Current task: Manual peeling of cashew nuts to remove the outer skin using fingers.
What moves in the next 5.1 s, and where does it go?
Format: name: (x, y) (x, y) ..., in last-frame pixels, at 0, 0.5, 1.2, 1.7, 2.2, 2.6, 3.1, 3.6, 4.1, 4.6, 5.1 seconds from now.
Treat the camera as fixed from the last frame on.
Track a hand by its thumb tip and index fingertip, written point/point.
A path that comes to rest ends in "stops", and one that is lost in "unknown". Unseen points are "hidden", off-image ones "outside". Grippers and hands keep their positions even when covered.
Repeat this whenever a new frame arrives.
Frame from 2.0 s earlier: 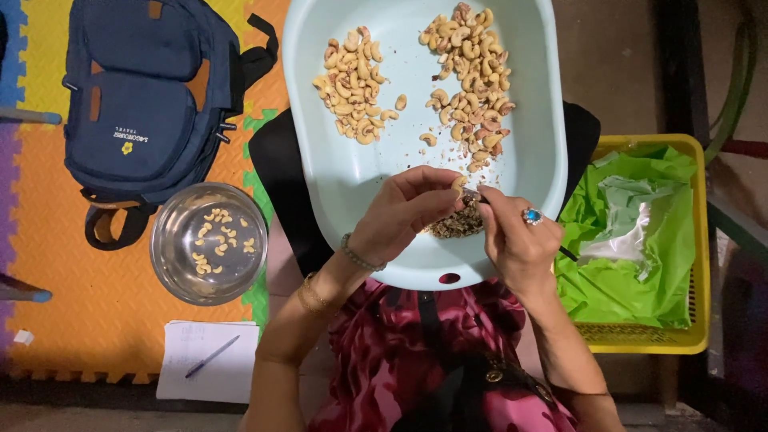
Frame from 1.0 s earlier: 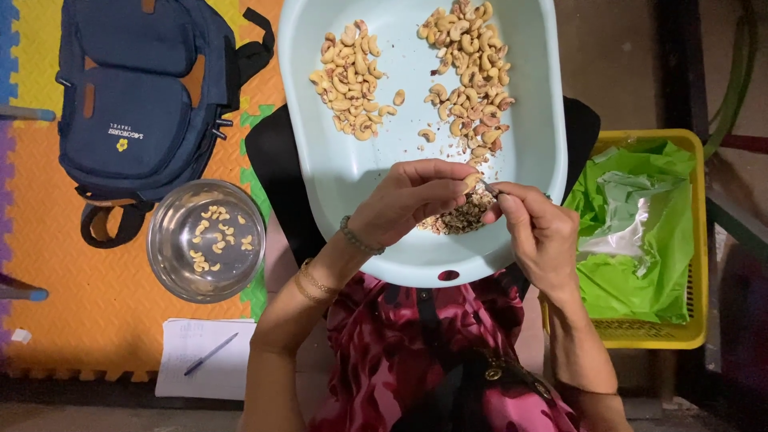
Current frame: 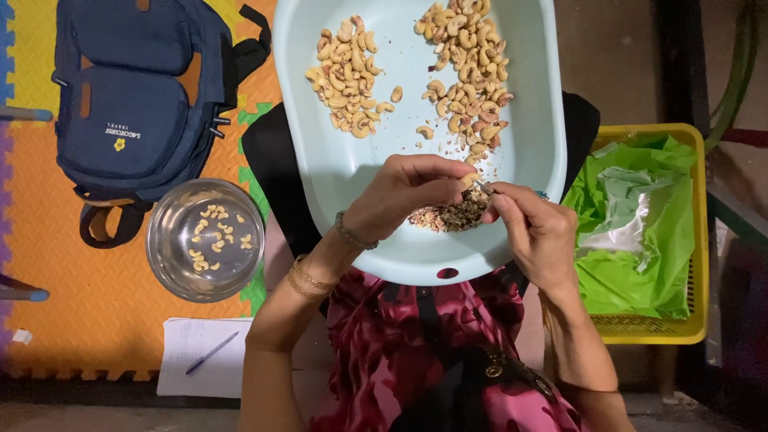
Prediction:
small dark-handled peeling knife: (497, 194) (528, 213) (528, 216) (527, 215) (521, 197) (510, 202) (505, 195) (502, 195) (503, 198) (510, 203) (513, 203)
pale cashew nut: (469, 180) (471, 186) (472, 184) (471, 189) (467, 190) (226, 213) (409, 162) (389, 153) (210, 215) hidden hidden
left hand: (459, 189)/(470, 170) (457, 194)/(472, 173) (458, 190)/(468, 178) (456, 194)/(467, 182) (449, 189)/(468, 180) (228, 226)/(220, 207) (417, 173)/(389, 141) (392, 163)/(379, 144) (213, 215)/(194, 205) (447, 114)/(448, 99) (462, 110)/(468, 97)
right hand: (498, 192)/(482, 190) (496, 201)/(489, 194) (499, 202)/(492, 194) (491, 196)/(492, 187) (520, 194)/(512, 182) (507, 202)/(503, 191) stops

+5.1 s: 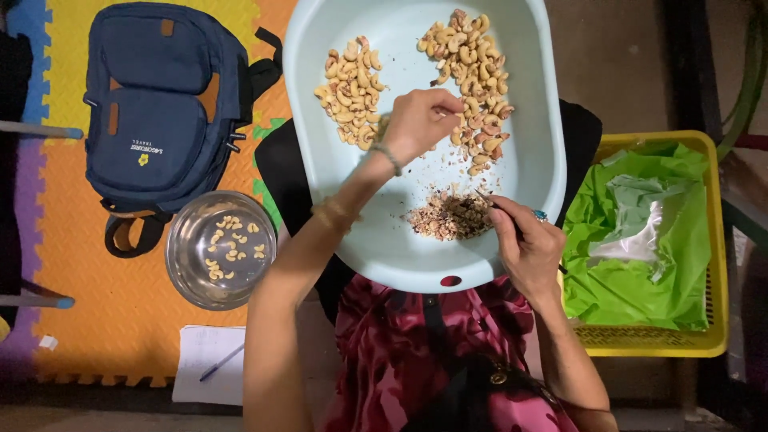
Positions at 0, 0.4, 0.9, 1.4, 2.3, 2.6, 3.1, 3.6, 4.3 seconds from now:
pale cashew nut: (457, 116) (462, 170) (465, 186) (455, 186) hidden hidden hidden hidden hidden
plump curved cashew nut: hidden hidden hidden hidden hidden hidden (459, 120) (472, 186) (475, 189)
left hand: (455, 122)/(461, 110) (455, 175)/(465, 159) (473, 204)/(474, 173) (455, 194)/(458, 176) (317, 152)/(320, 138) (445, 90)/(455, 83) (454, 125)/(461, 114) (466, 205)/(478, 179) (469, 206)/(481, 177)
right hand: (495, 210)/(490, 198) (489, 204)/(480, 193) (488, 207)/(480, 196) (493, 211)/(486, 199) (508, 209)/(501, 199) (504, 212)/(505, 197) (504, 205)/(499, 195) (500, 201)/(491, 191) (499, 208)/(490, 198)

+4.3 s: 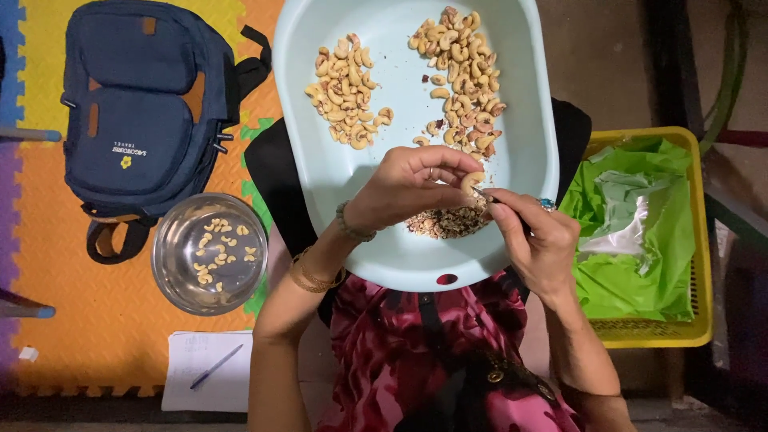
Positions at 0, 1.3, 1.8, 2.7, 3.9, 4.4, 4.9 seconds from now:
small dark-handled peeling knife: (506, 208) (504, 204) (510, 216) (519, 218) (516, 218) (495, 212) (513, 222)
plump curved cashew nut: (472, 182) (459, 182) (460, 182) (458, 185) stops
left hand: (467, 199)/(477, 170) (459, 201)/(461, 170) (458, 202)/(463, 172) (459, 206)/(459, 175) (448, 213)/(459, 183) (445, 200)/(458, 171) (447, 203)/(457, 175)
right hand: (495, 201)/(486, 191) (495, 199)/(488, 188) (487, 204)/(484, 196) (481, 198)/(483, 192) (491, 204)/(482, 197) (487, 209)/(473, 211) (479, 207)/(474, 199)

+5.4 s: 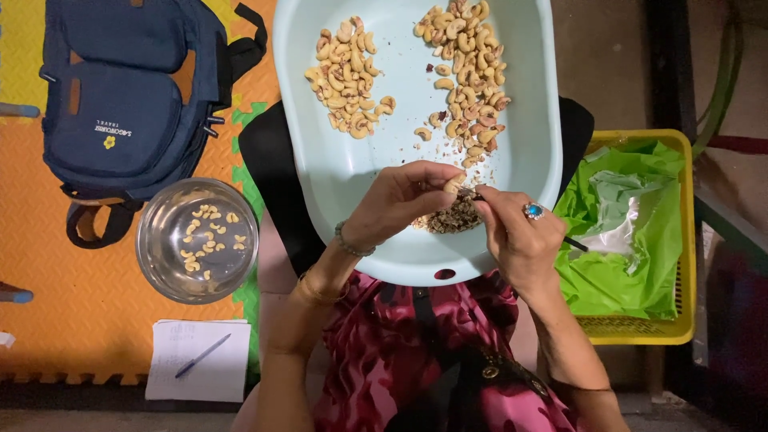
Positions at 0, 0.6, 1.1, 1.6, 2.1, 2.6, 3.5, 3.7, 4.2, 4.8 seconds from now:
small dark-handled peeling knife: (523, 218) (525, 219) (514, 223) (517, 223) (519, 225) (501, 206) (518, 222) (519, 224) (524, 224) (516, 199)
left hand: (451, 204)/(459, 180) (449, 205)/(459, 178) (452, 207)/(456, 174) (451, 202)/(457, 173) (449, 209)/(456, 176) (433, 175)/(453, 186) (216, 166)/(194, 152) (402, 111)/(411, 100) (471, 91)/(478, 88) (490, 131)/(504, 115)
right hand: (480, 198)/(479, 190) (482, 196)/(480, 190) (486, 211)/(481, 204) (480, 209)/(475, 201) (480, 207)/(479, 198) (496, 202)/(487, 193) (476, 199)/(477, 193) (476, 200)/(478, 193) (478, 202)/(482, 194) (505, 194)/(499, 185)

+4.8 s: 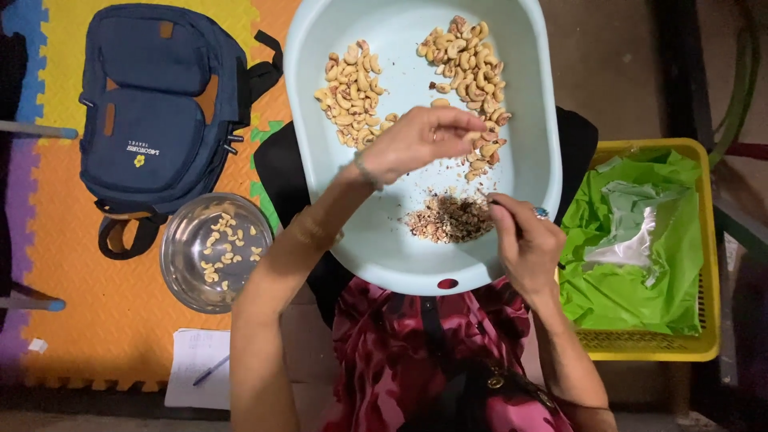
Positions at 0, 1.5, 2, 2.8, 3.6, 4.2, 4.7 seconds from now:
small dark-handled peeling knife: (504, 211) (514, 226) (508, 222) (503, 229) (514, 231) (506, 228) (506, 235)
curved cashew nut with skin patches: (476, 134) (463, 190) (456, 196) (452, 195) (453, 195) (448, 200) (448, 204)
left hand: (475, 147)/(489, 131) (461, 212)/(464, 183) (453, 216)/(462, 186) (444, 213)/(456, 180) (447, 213)/(455, 184) (441, 218)/(451, 190) (440, 225)/(449, 192)
right hand: (493, 206)/(487, 198) (483, 206)/(482, 198) (483, 204)/(482, 193) (484, 219)/(479, 212) (476, 211)/(476, 205) (485, 216)/(478, 208) (476, 225)/(469, 217)

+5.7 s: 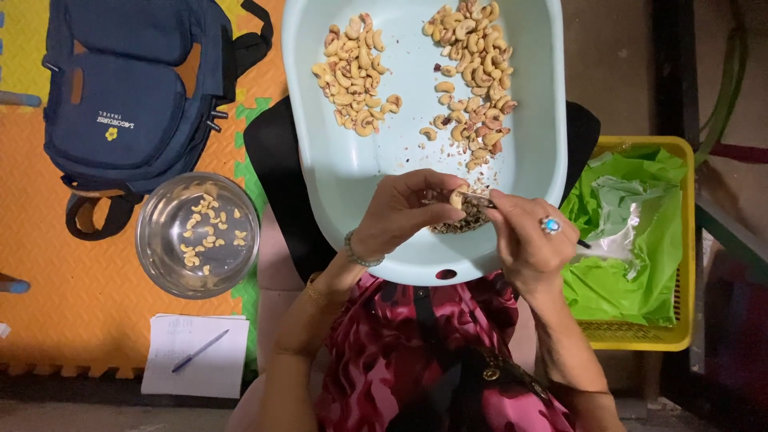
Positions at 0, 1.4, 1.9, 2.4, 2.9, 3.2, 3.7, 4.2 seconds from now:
small dark-handled peeling knife: (523, 221) (507, 217) (528, 221) (528, 224) (530, 224) (519, 227) (514, 228) (507, 225)
right hand: (490, 203)/(493, 196) (486, 207)/(480, 199) (495, 210)/(489, 202) (486, 211)/(483, 205) (483, 200)/(481, 202) (490, 211)/(486, 205) (489, 212)/(482, 202) (482, 213)/(475, 204)

